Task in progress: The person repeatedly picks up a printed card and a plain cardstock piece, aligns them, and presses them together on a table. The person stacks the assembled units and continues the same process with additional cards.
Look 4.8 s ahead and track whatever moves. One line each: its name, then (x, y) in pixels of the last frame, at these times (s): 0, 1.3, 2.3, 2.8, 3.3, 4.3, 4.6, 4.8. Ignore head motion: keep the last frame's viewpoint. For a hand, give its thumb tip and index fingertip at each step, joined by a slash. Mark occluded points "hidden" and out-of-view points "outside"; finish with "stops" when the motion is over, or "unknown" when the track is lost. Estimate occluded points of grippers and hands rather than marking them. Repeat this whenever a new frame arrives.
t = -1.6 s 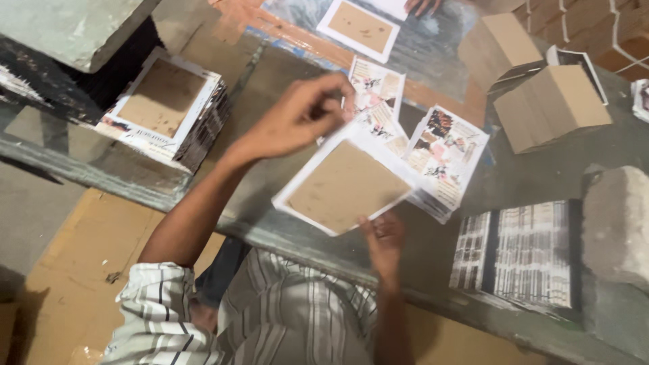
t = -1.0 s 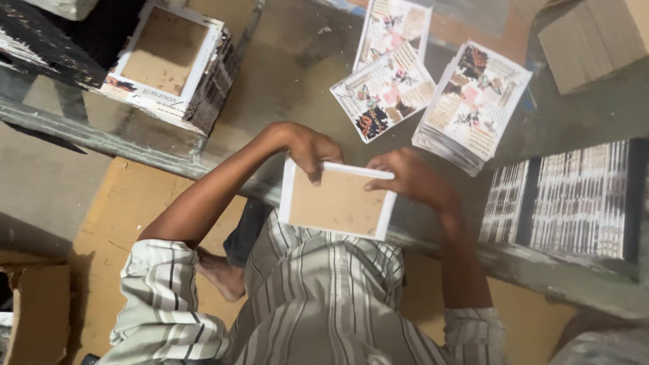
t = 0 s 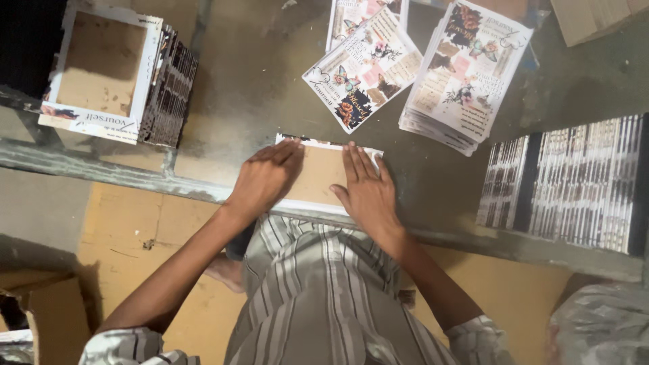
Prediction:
brown cardstock with white printed paper border: (322, 176) (334, 174) (334, 182) (342, 171) (340, 168) (347, 164) (350, 164) (349, 171)
printed butterfly collage card: (364, 70) outside outside stops
left hand: (287, 166)/(293, 148) (334, 2)/outside (291, 129)/(307, 74) (319, 154)/(336, 143) (319, 147)/(322, 139) (327, 173)/(345, 141) (328, 176)/(345, 145) (330, 182)/(346, 151)
right hand: (331, 185)/(350, 146) (334, 189)/(404, 147) (368, 190)/(369, 184) (367, 164)/(366, 140) (367, 162)/(365, 144) (362, 171)/(354, 146) (350, 178)/(366, 140) (352, 185)/(382, 145)

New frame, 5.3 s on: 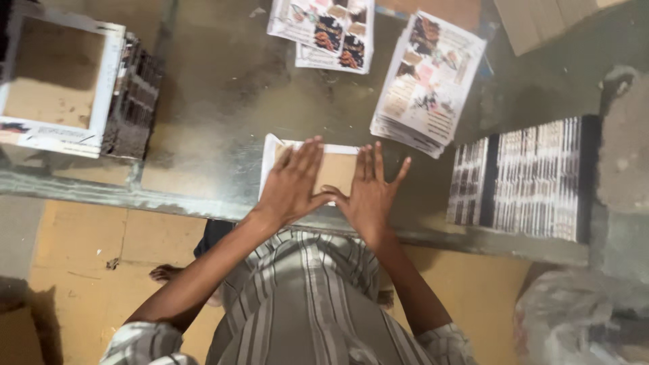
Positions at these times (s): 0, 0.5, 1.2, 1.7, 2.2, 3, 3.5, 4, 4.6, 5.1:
brown cardstock with white printed paper border: (319, 172) (321, 167) (320, 169) (324, 164) (321, 156) (318, 159) (305, 169) (307, 170) (306, 181) (308, 175)
left hand: (341, 198)/(318, 143) (314, 142)/(296, 123) (307, 118)/(321, 137) (311, 122)/(320, 135) (296, 101)/(309, 113) (304, 111)/(307, 110) (299, 144)/(306, 105) (297, 132)/(308, 125) (348, 131)/(357, 104) (361, 131)/(372, 105)
right hand: (327, 190)/(368, 150) (305, 197)/(351, 146) (332, 168)/(330, 154) (363, 138)/(348, 139) (359, 111)/(346, 115) (347, 117)/(341, 118) (332, 136)/(332, 129) (316, 153)/(318, 122) (317, 162)/(333, 137) (316, 159)/(356, 132)

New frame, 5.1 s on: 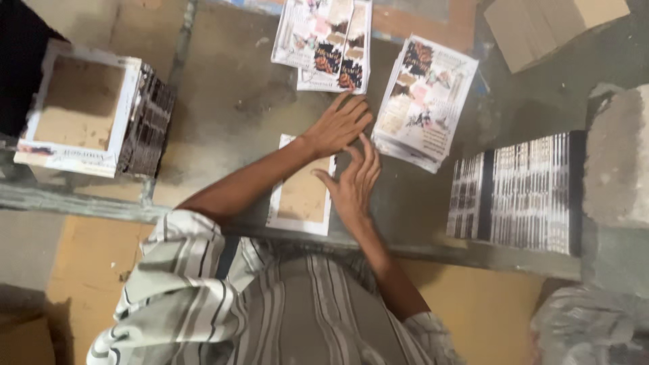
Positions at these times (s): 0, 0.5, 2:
brown cardstock with white printed paper border: (303, 187) (303, 180) (324, 190)
left hand: (354, 142)/(363, 117) (339, 136)/(317, 133) (303, 161)/(310, 156)
right hand: (310, 171)/(348, 143) (297, 210)/(347, 162) (361, 168)/(359, 165)

